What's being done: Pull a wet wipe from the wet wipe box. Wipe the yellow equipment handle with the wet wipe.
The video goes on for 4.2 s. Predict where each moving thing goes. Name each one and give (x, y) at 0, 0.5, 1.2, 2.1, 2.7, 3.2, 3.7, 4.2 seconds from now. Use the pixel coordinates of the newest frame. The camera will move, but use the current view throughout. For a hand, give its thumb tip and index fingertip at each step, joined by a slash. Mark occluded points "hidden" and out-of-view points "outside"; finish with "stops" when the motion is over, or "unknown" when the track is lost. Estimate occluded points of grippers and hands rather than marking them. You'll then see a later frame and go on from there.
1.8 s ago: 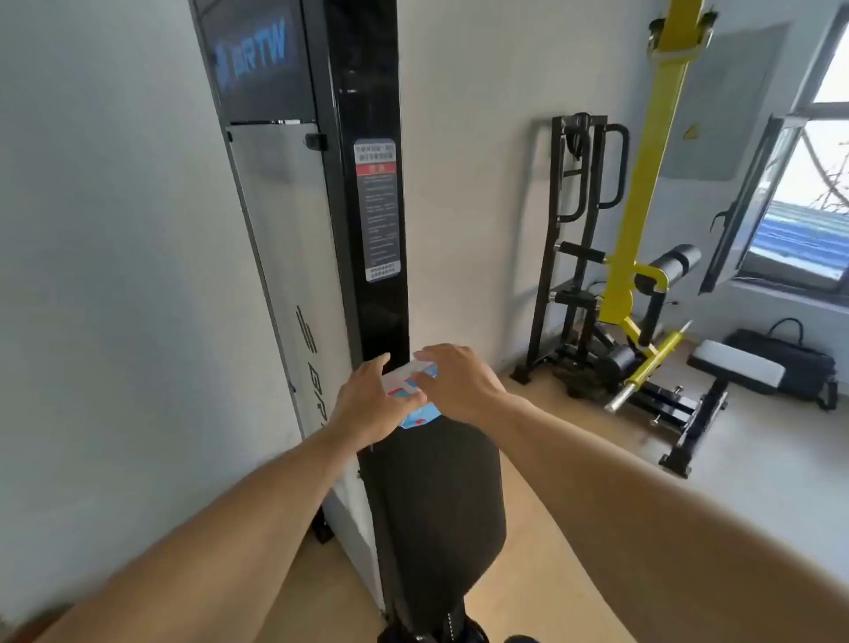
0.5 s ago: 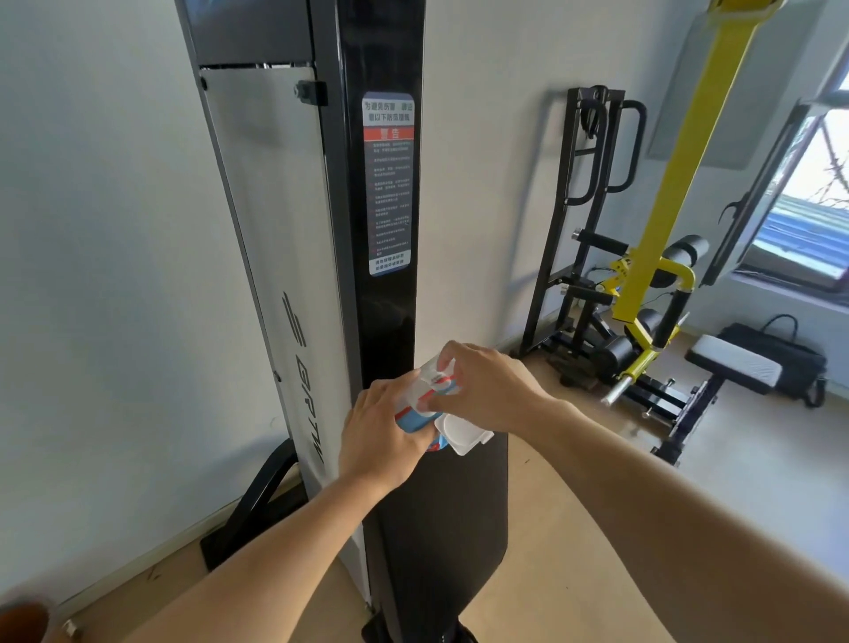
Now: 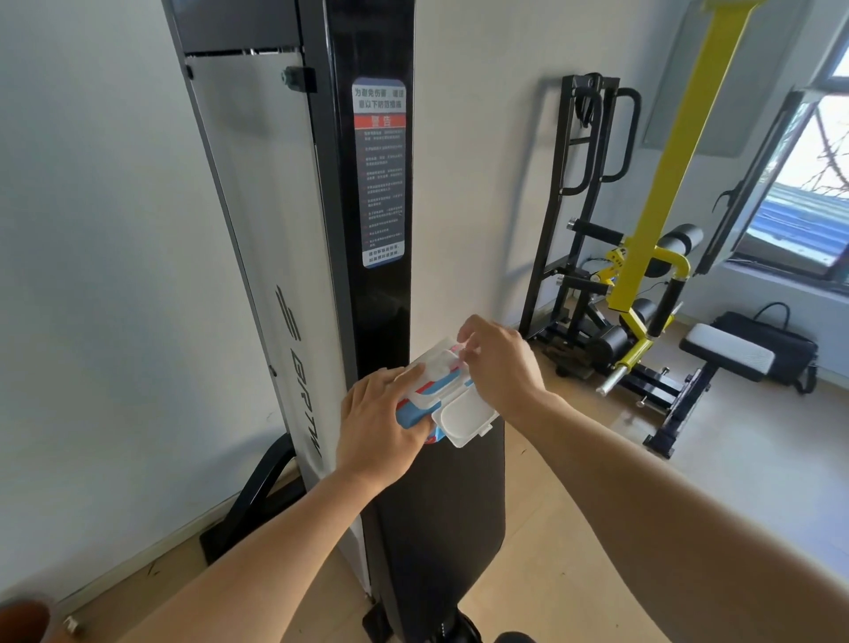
white wet wipe: hidden hidden (440, 340) (524, 433) (488, 431) (548, 400) (831, 536) outside
left hand: (435, 417)/(420, 368) (432, 418)/(425, 372) (438, 407)/(433, 362) (446, 405)/(428, 367) (445, 405)/(423, 363) (565, 424)/(537, 399) (839, 532)/(798, 524) outside
right hand: (467, 348)/(459, 341) (438, 368)/(436, 362) (455, 308)/(447, 315) (457, 364)/(467, 373) (434, 364)/(425, 360) (561, 369)/(554, 341) outside outside

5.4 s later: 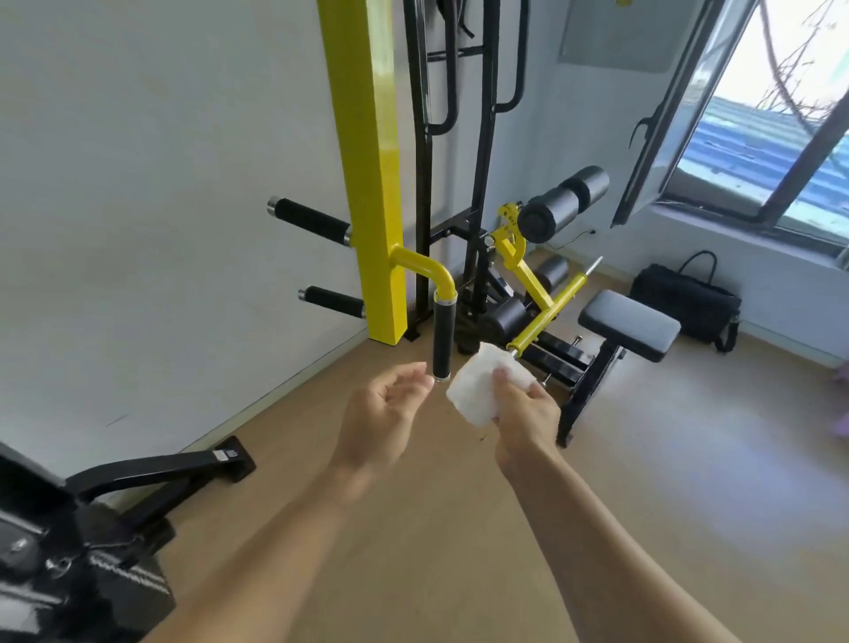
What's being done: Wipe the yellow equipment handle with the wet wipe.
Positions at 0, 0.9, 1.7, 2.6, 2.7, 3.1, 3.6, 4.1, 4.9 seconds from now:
white wet wipe: (483, 383) (450, 308) (451, 338) (450, 315) (445, 338) (438, 344) (451, 316) (450, 323) (436, 332)
left hand: (428, 377)/(431, 365) (446, 272)/(446, 287) (448, 273)/(449, 286) (439, 308)/(440, 273) (435, 312)/(440, 269) (441, 316)/(442, 263) (444, 301)/(445, 256) (443, 292)/(444, 256) (441, 283)/(446, 256)
right hand: (501, 368)/(501, 371) (438, 306)/(441, 305) (429, 342)/(443, 318) (434, 315)/(441, 309) (432, 329)/(439, 332) (433, 334)/(439, 340) (438, 312)/(447, 310) (436, 311)/(456, 284) (434, 309)/(449, 304)

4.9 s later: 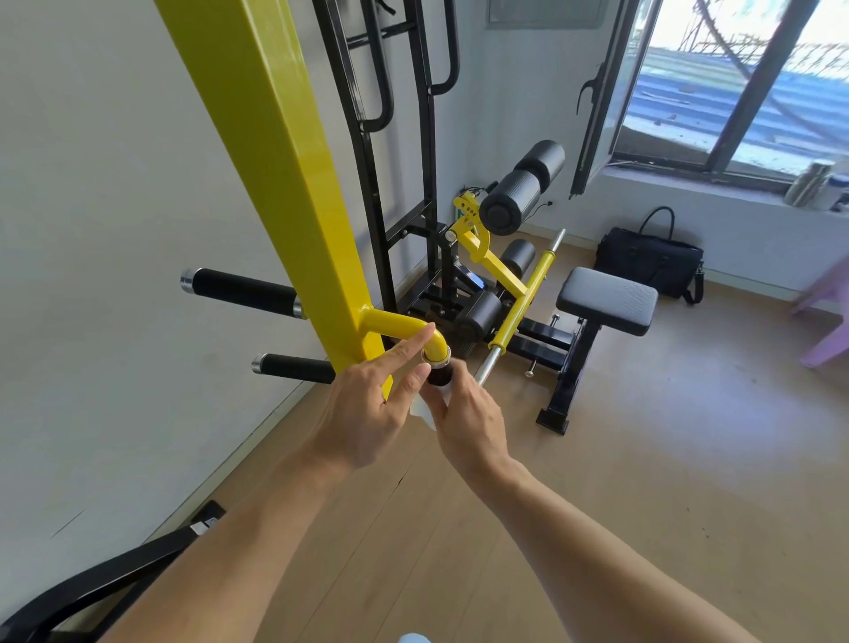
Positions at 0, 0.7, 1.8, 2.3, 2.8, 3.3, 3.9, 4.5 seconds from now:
white wet wipe: (427, 407) (431, 407) (432, 407) (429, 403) (430, 384) (439, 412) (438, 386) (332, 442)
left hand: (428, 365)/(426, 321) (429, 366)/(426, 320) (429, 365)/(427, 318) (425, 362)/(428, 320) (424, 365)/(426, 322) (430, 362)/(429, 315) (425, 362)/(422, 316) (279, 444)/(270, 417)
right hand: (420, 380)/(437, 365) (420, 369)/(437, 357) (418, 389)/(437, 384) (424, 384)/(437, 380) (418, 367)/(432, 358) (427, 399)/(441, 398) (421, 378)/(434, 370) (323, 430)/(332, 445)

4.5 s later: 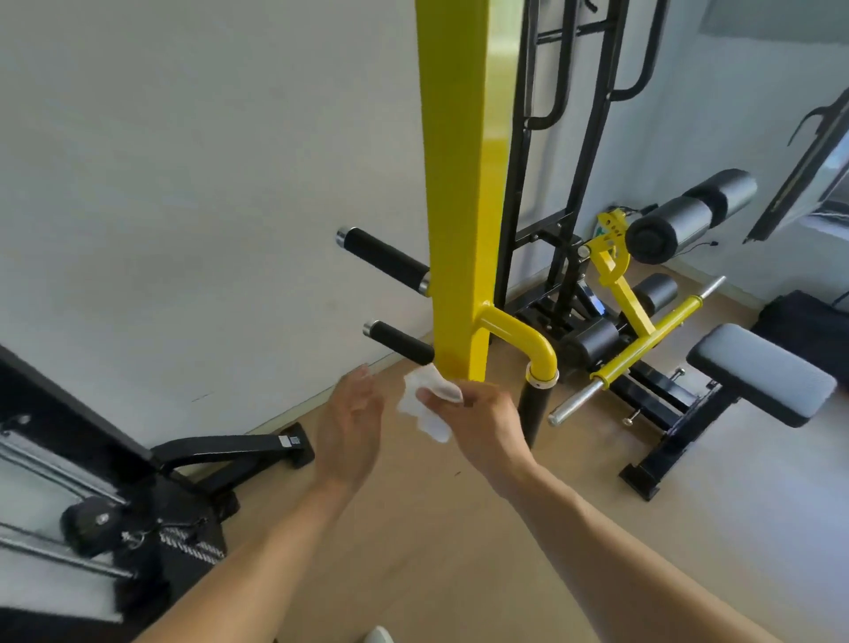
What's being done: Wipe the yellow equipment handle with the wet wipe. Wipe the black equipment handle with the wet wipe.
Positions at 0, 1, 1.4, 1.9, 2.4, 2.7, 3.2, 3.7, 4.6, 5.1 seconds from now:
white wet wipe: (427, 400) (401, 328) (391, 330) (401, 330) (405, 330) (407, 331) (412, 331) (405, 332) (393, 334) (349, 252)
left hand: (381, 386)/(382, 361) (371, 321)/(391, 310) (372, 323)/(392, 312) (370, 317)/(392, 311) (373, 316)/(396, 314) (373, 318)/(393, 311) (368, 316)/(391, 312) (363, 323)/(388, 316) (357, 320)/(384, 320) (330, 219)/(348, 214)
right hand: (423, 387)/(426, 403) (401, 335)/(425, 324) (392, 338)/(411, 321) (402, 333)/(413, 330) (425, 347)/(443, 334) (422, 344)/(438, 337) (420, 341)/(433, 320) (419, 355)/(436, 341) (399, 342)/(403, 330) (335, 258)/(369, 231)

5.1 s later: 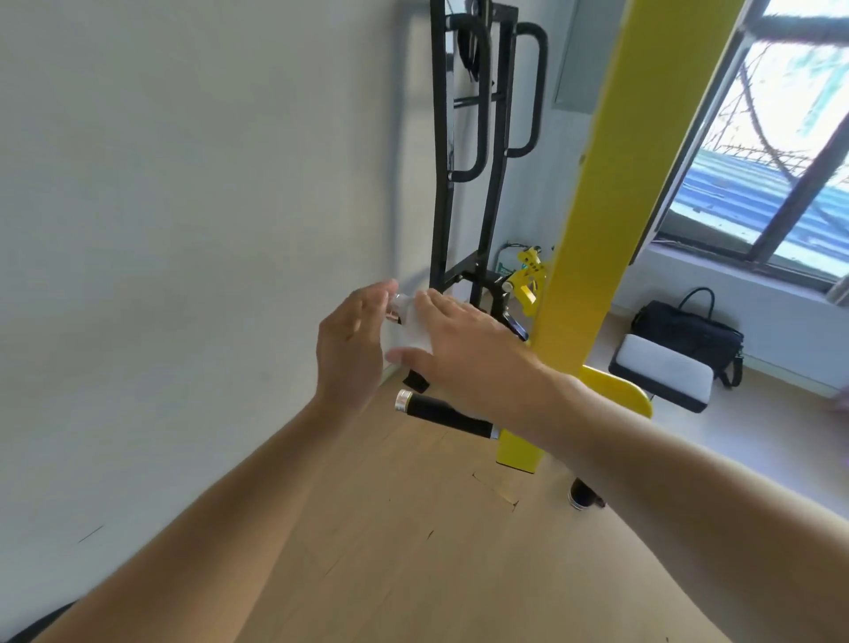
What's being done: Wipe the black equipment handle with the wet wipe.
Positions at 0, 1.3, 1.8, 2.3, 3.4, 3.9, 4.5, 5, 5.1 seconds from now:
white wet wipe: (407, 329) (423, 313) (428, 324) (426, 326) (429, 316) (415, 317) (421, 313) (412, 311) (471, 332)
left hand: (380, 294)/(400, 286) (393, 289)/(399, 297) (400, 288)/(407, 292) (400, 290)/(405, 289) (413, 294)/(420, 293) (409, 292)/(417, 293) (405, 291)/(413, 291) (402, 290)/(408, 292) (402, 289)/(405, 295)
right hand: (401, 340)/(419, 302) (406, 324)/(426, 283) (408, 319)/(419, 293) (419, 313)/(425, 285) (435, 320)/(446, 302) (421, 316)/(437, 303) (426, 324)/(444, 290) (432, 315)/(437, 304) (484, 349)/(487, 325)

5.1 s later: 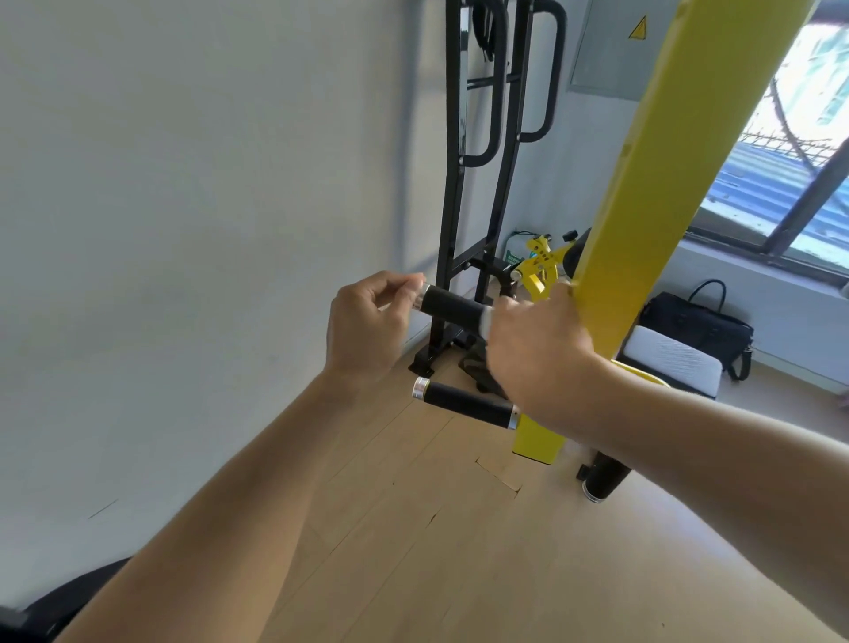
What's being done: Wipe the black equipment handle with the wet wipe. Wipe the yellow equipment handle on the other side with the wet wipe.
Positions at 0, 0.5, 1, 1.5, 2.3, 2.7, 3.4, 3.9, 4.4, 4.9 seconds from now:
white wet wipe: (487, 322) (429, 400) outside hidden hidden hidden hidden hidden hidden hidden
left hand: (417, 276)/(420, 282) (398, 350)/(402, 343) outside unknown
right hand: (500, 340)/(503, 314) (428, 383)/(436, 380) outside unknown

